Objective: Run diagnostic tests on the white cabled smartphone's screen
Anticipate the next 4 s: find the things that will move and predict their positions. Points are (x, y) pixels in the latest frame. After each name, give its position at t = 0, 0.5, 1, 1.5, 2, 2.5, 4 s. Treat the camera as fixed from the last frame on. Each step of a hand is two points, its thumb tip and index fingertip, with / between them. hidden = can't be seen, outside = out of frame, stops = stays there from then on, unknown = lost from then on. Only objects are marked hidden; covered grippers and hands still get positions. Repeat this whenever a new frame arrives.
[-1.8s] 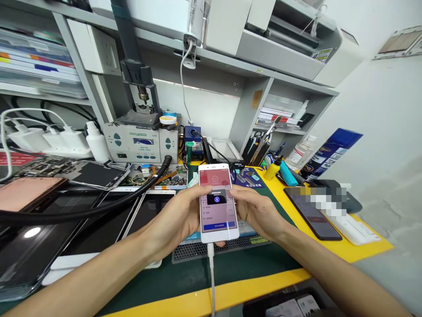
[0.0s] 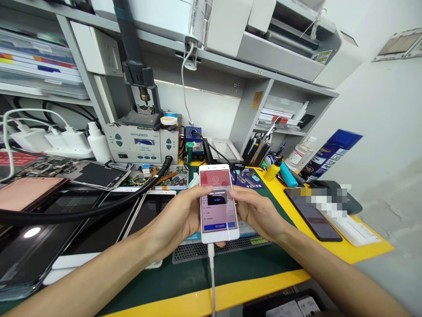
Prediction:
left hand: (215, 187)/(231, 184) (216, 188)/(230, 184) (217, 191)/(232, 187) (217, 190)/(232, 188) (217, 190)/(230, 188) (214, 194)/(227, 184) (215, 198)/(229, 188)

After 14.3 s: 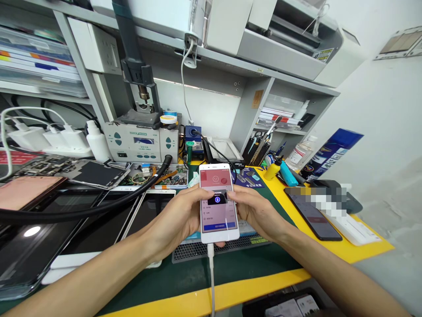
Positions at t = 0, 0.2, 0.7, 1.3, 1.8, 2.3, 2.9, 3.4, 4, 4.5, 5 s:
left hand: (217, 191)/(230, 187) (217, 190)/(231, 187) (216, 190)/(230, 188) (217, 190)/(231, 187) (217, 189)/(225, 183) (218, 190)/(226, 183) (217, 190)/(224, 182) (216, 190)/(225, 183) (213, 182)/(229, 183) (207, 177)/(231, 178) (205, 173)/(235, 181)
right hand: (226, 190)/(209, 185) (226, 191)/(210, 186) (227, 191)/(210, 187) (226, 192)/(210, 189) (226, 193)/(211, 190) (226, 193)/(210, 190) (227, 193)/(211, 189) (227, 193)/(211, 189) (225, 195)/(211, 192) (227, 189)/(212, 189) (233, 182)/(213, 189)

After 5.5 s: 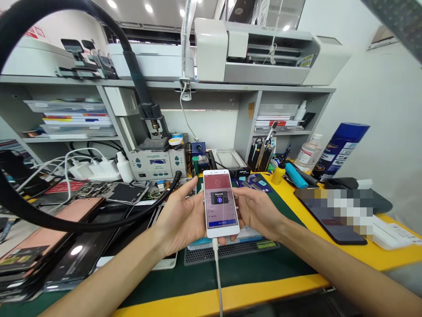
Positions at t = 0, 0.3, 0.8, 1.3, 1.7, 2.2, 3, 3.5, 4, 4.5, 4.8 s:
left hand: (201, 180)/(230, 186) (201, 179)/(230, 186) (200, 181)/(227, 186) (194, 182)/(227, 192) (193, 181)/(226, 192) (193, 183)/(225, 193) (191, 182)/(225, 193) (192, 182)/(223, 192) (195, 185)/(223, 191) (200, 201)/(224, 189) (201, 201)/(224, 190)
right hand: (232, 187)/(214, 194) (233, 186)/(214, 193) (231, 186)/(211, 195) (229, 191)/(210, 201) (229, 190)/(208, 204) (229, 190)/(209, 203) (232, 187)/(211, 200) (231, 188)/(213, 201) (228, 190)/(213, 201) (226, 198)/(212, 206) (226, 197)/(212, 205)

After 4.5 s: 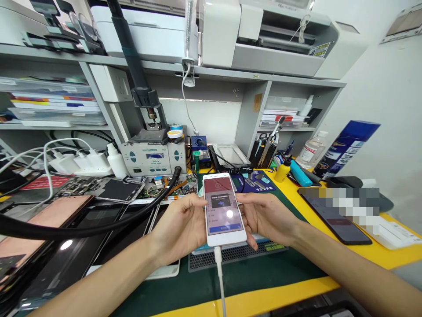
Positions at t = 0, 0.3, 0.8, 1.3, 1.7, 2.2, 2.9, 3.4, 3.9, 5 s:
left hand: (208, 202)/(235, 188) (209, 203)/(233, 189) (211, 198)/(234, 189) (218, 210)/(229, 190) (219, 217)/(231, 190) (222, 233)/(233, 197) (222, 230)/(232, 200) (219, 230)/(232, 200) (209, 234)/(233, 195) (213, 231)/(231, 191)
right hand: (236, 198)/(220, 207) (236, 198)/(220, 206) (234, 199)/(220, 207) (236, 194)/(220, 210) (235, 196)/(217, 207) (235, 197)/(219, 208) (235, 197)/(218, 206) (233, 206)/(218, 205) (230, 210)/(218, 206) (233, 209)/(218, 206)

